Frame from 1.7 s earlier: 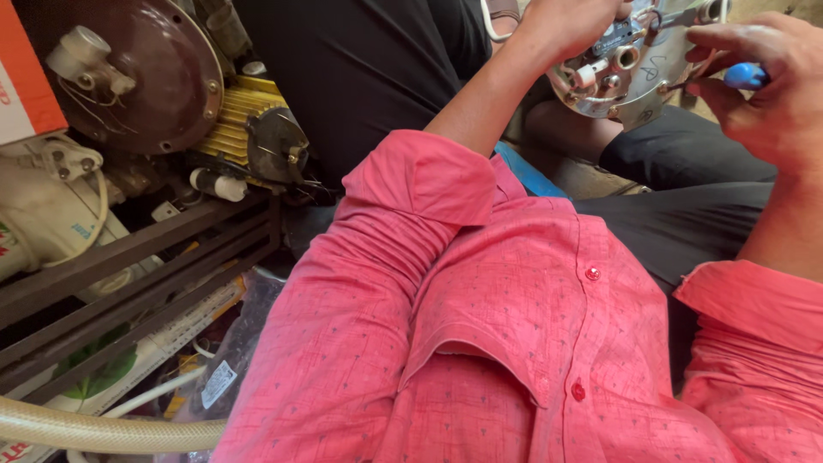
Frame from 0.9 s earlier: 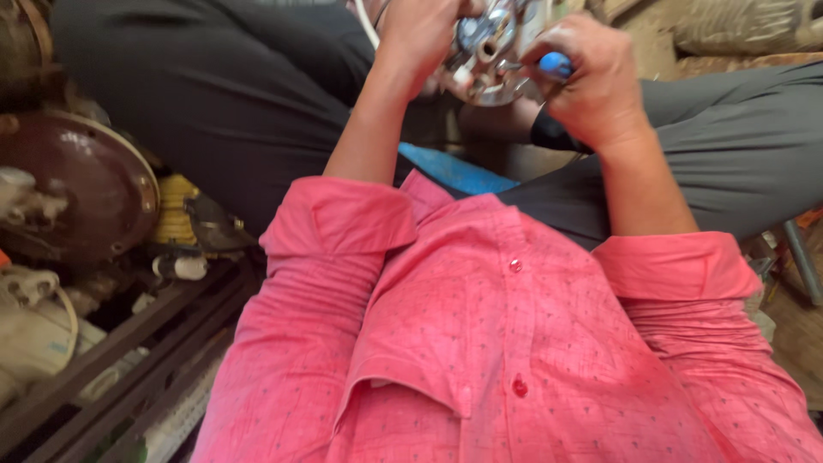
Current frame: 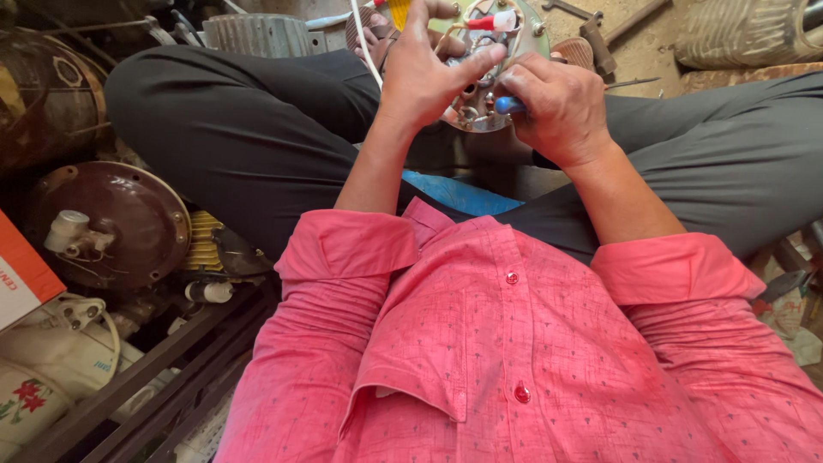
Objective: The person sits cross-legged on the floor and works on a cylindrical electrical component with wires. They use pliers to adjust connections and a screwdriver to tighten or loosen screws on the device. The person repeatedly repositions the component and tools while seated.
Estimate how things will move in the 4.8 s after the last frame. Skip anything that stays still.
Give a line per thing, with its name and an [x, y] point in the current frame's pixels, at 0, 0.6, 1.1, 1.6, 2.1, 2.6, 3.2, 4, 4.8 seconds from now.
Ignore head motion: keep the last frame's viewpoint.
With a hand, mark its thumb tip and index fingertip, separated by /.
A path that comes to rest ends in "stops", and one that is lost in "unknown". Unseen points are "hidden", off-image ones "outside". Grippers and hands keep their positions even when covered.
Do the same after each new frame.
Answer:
blue-handled screwdriver: [508, 105] [512, 95] [520, 75] [514, 80] [516, 74] [509, 75] [512, 66] [519, 59] [534, 54]
left hand: [492, 51]/[451, 15] outside/[468, 11] outside/[460, 17] [449, 14]/outside [422, 12]/[441, 40] [423, 9]/[444, 38] [437, 7]/[456, 25] [449, 6]/outside [449, 2]/[465, 22]
right hand: [508, 95]/[508, 86] [513, 92]/[508, 80] [510, 68]/[515, 65] [507, 72]/[509, 70] [499, 70]/[522, 45] [493, 79]/[510, 55] [490, 67]/[499, 58] [498, 65]/[511, 54] [505, 83]/[512, 59]

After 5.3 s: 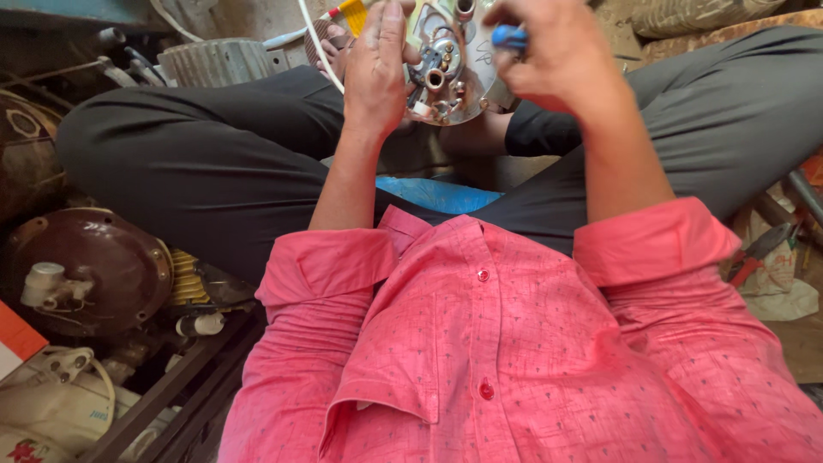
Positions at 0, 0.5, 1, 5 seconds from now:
round metal heater assembly with pipes and wires: [447, 62] [438, 64] [445, 66] [432, 85]
blue-handled screwdriver: [509, 39] [468, 44] [529, 25] hidden
left hand: [387, 15]/[412, 12] [408, 42]/[405, 41] [422, 33]/[410, 35] [424, 53]/[414, 31]
right hand: [505, 49]/[493, 24] [464, 59]/[464, 44] [528, 53]/outside [443, 53]/[433, 38]

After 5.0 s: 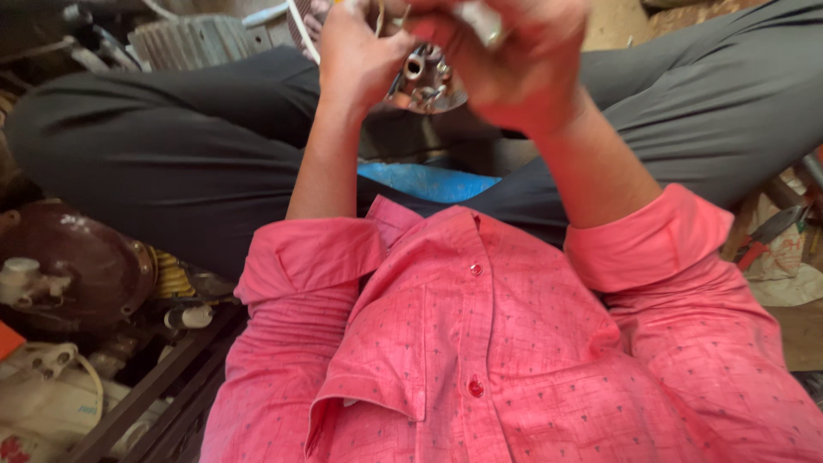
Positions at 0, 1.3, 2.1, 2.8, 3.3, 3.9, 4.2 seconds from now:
round metal heater assembly with pipes and wires: [426, 64] [438, 52] [440, 53] [438, 35] [441, 26] stops
blue-handled screwdriver: hidden hidden [461, 13] [452, 51] [461, 36] stops
right hand: [430, 26]/[418, 8] [444, 27]/outside [474, 10]/outside [437, 54]/[452, 44] [439, 43]/[447, 31] stops

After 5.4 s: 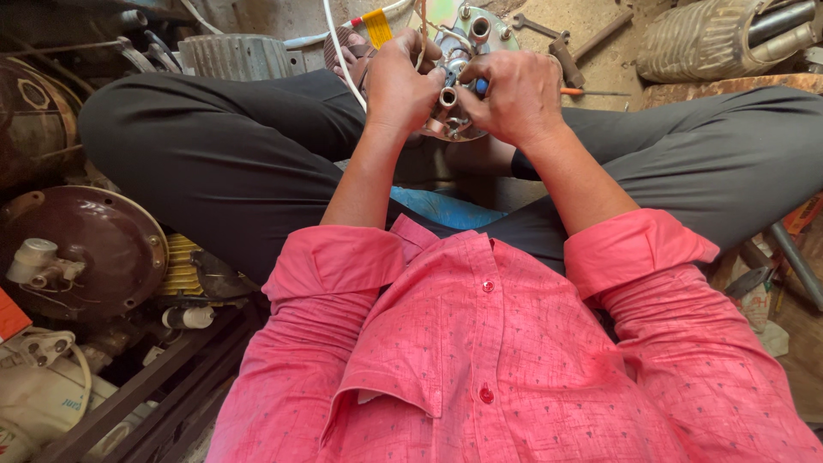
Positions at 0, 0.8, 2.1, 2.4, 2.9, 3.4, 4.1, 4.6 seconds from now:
round metal heater assembly with pipes and wires: [458, 75] [458, 75] [454, 76] [453, 77] [457, 81] [450, 85] [435, 93] [442, 91]
blue-handled screwdriver: [480, 86] [481, 84] [478, 83] [477, 83] [520, 81] [485, 105] [459, 94] [489, 62]
thin orange-handled screwdriver: [581, 91] [581, 91] [581, 91] [581, 91] [581, 91] [582, 109] [582, 126] hidden
left hand: [440, 71]/[432, 57] [441, 68]/[433, 54] [438, 69]/[431, 55] [438, 69]/[431, 55] [439, 73]/[432, 59] [432, 75]/[424, 62] [432, 90]/[419, 78] [441, 93]/[428, 82]
right hand: [456, 90]/[464, 80] [457, 85]/[463, 76] [460, 86]/[461, 77] [453, 84]/[460, 79] [495, 91]/[499, 81] [462, 128]/[458, 113] [467, 113]/[478, 100] [472, 95]/[474, 74]

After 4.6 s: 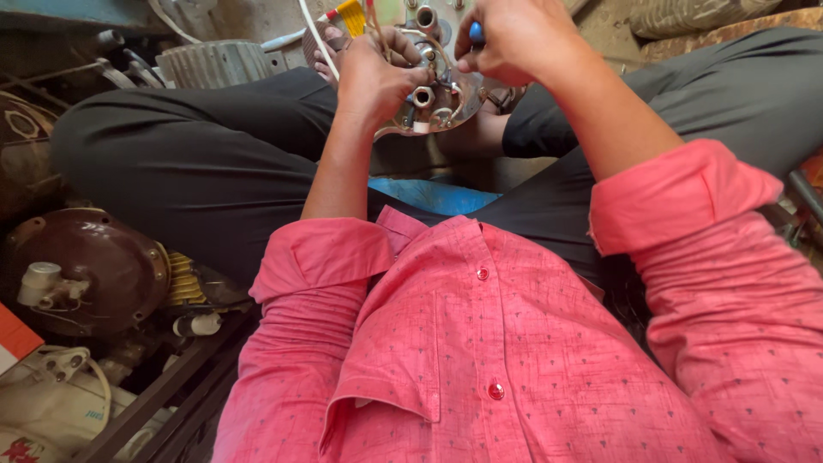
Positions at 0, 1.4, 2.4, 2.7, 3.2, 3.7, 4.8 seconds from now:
round metal heater assembly with pipes and wires: [431, 71] [432, 46] [404, 61] [409, 62] [404, 59] [408, 62] [405, 67]
blue-handled screwdriver: [476, 33] [490, 39] [443, 79] [455, 63] [452, 68] [460, 78] [450, 84]
left hand: [430, 73]/[415, 63] [433, 63]/[430, 49] [405, 70]/[407, 73] [407, 70]/[407, 71] [403, 60]/[408, 62] [405, 66]/[409, 63] [408, 66]/[410, 61]
right hand: [461, 71]/[462, 48] [458, 39]/[466, 35] [422, 94]/[423, 83] [431, 68]/[431, 62] [425, 63]/[432, 64] [430, 69]/[440, 70] [430, 80]/[425, 67]

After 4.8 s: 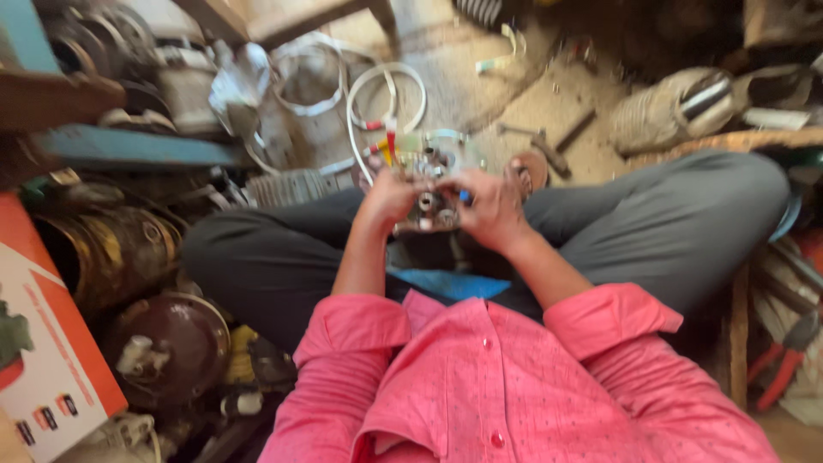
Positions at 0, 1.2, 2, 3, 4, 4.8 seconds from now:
blue-handled screwdriver: [464, 197] [442, 187] [451, 182] [458, 186] [469, 181] [490, 168]
left hand: [432, 183]/[434, 180] [426, 181]/[431, 181] [428, 181]/[431, 180] [432, 183]/[435, 181] [433, 175]/[435, 178] [446, 175]/[446, 179]
right hand: [448, 195]/[444, 186] [433, 182]/[432, 173] [435, 183]/[439, 175] [441, 182]/[445, 175] [449, 178]/[452, 171] [464, 179]/[467, 175]

